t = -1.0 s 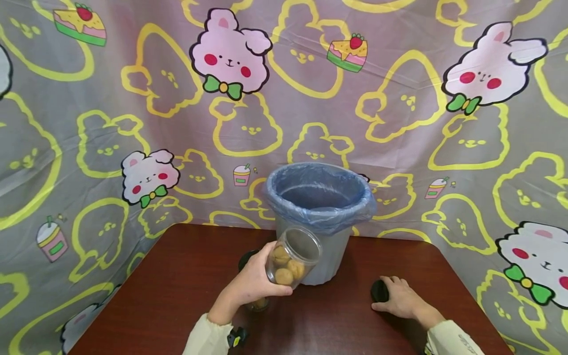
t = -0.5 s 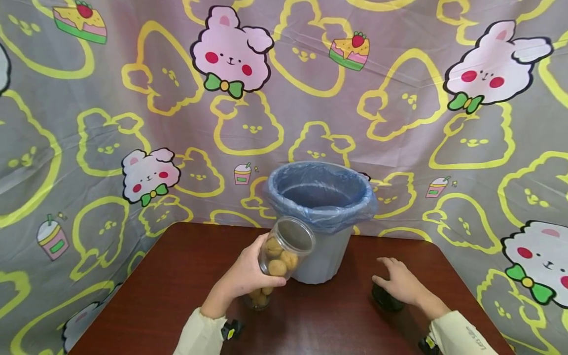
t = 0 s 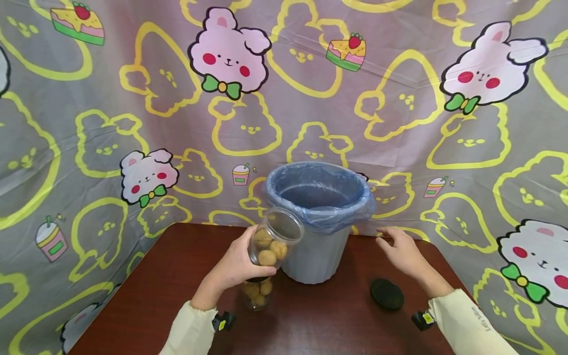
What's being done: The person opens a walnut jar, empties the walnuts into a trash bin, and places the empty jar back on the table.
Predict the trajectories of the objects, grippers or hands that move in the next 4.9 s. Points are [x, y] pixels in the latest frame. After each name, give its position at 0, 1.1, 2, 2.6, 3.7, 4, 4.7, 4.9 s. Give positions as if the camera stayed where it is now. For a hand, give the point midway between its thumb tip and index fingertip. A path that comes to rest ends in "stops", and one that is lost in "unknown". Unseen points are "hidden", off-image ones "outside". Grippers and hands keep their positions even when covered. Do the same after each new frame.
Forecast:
clear plastic jar: [274, 240] [262, 201] [271, 181] [278, 168] stops
bunch of walnuts: [268, 248] [254, 210] [259, 187] [265, 175] [262, 177] [260, 177] [283, 177] [278, 175]
left hand: [272, 248] [256, 211] [263, 189] [270, 181] [260, 174] [260, 173] [262, 169] [262, 169]
right hand: [377, 233] [365, 186] stops

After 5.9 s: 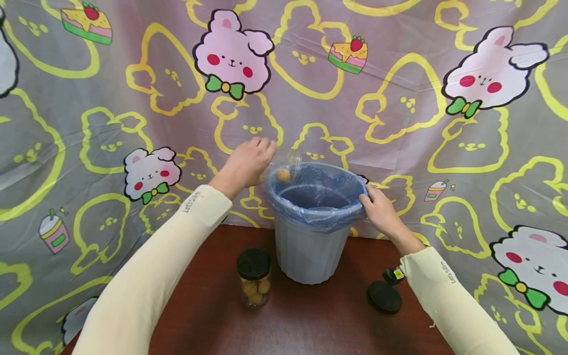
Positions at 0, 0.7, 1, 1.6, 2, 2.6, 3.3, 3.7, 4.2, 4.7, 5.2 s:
clear plastic jar: [280, 166] [284, 167] [285, 169] [288, 171] [296, 169] [284, 169] [294, 165] [291, 174] [301, 171] [288, 173] [284, 175]
left hand: [267, 162] [274, 149] [275, 152] [278, 153] [287, 151] [273, 153] [283, 150] [282, 157] [290, 155] [275, 158] [271, 159]

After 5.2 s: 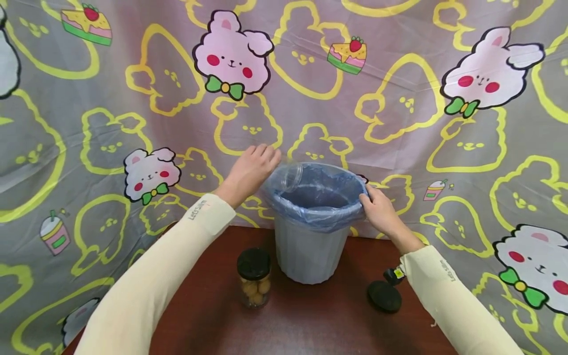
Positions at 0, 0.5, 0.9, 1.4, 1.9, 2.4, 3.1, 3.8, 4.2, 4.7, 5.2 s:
clear plastic jar: [284, 175] [279, 175] [267, 173] [242, 178] [224, 202] [223, 225] [231, 239] [232, 244] [229, 245] stops
left hand: [271, 159] [267, 174] [257, 176] [236, 186] [220, 212] [221, 233] [229, 250] [229, 255] [227, 255] stops

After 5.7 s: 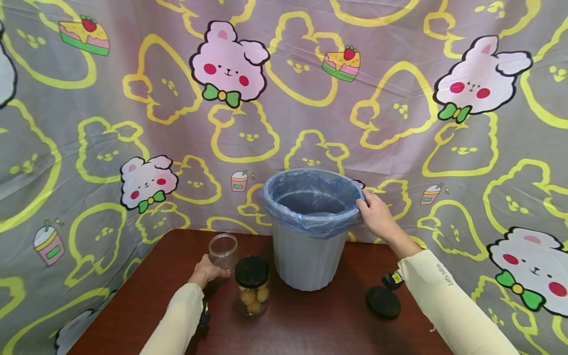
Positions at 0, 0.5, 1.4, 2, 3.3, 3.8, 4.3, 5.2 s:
clear plastic jar: [253, 293] [253, 293] [253, 293] [253, 293] [253, 293] [254, 292] [255, 291] [270, 293]
black round lid: [252, 271] [252, 271] [252, 271] [252, 271] [252, 271] [255, 271] [260, 271] [286, 274]
left hand: [217, 267] [217, 277] [234, 287] [237, 288] [253, 298] [253, 296] [253, 289] [267, 298]
right hand: [362, 193] [362, 193] [363, 213] [331, 251] [280, 275] [269, 271] [270, 274] [292, 280]

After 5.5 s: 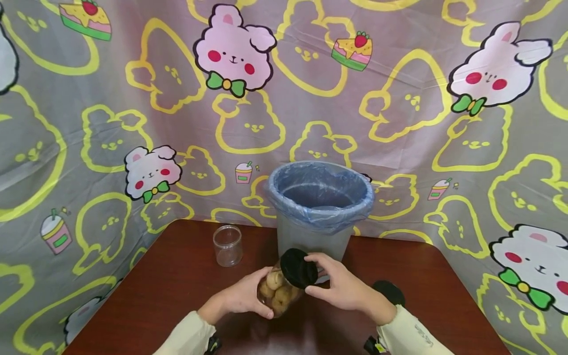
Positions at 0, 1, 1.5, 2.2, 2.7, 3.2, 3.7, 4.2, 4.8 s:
clear plastic jar: [281, 288] [302, 283] [307, 283] [311, 290] [309, 292] [308, 283] [310, 289] [307, 287] [304, 287]
black round lid: [298, 268] [323, 265] [328, 263] [329, 266] [330, 268] [328, 261] [330, 265] stops
left hand: [278, 293] [295, 292] [300, 292] [306, 300] [305, 303] [303, 292] [306, 297] [302, 296] [298, 296]
right hand: [305, 274] [318, 262] [322, 256] [321, 261] [321, 264] [323, 257] [323, 261] stops

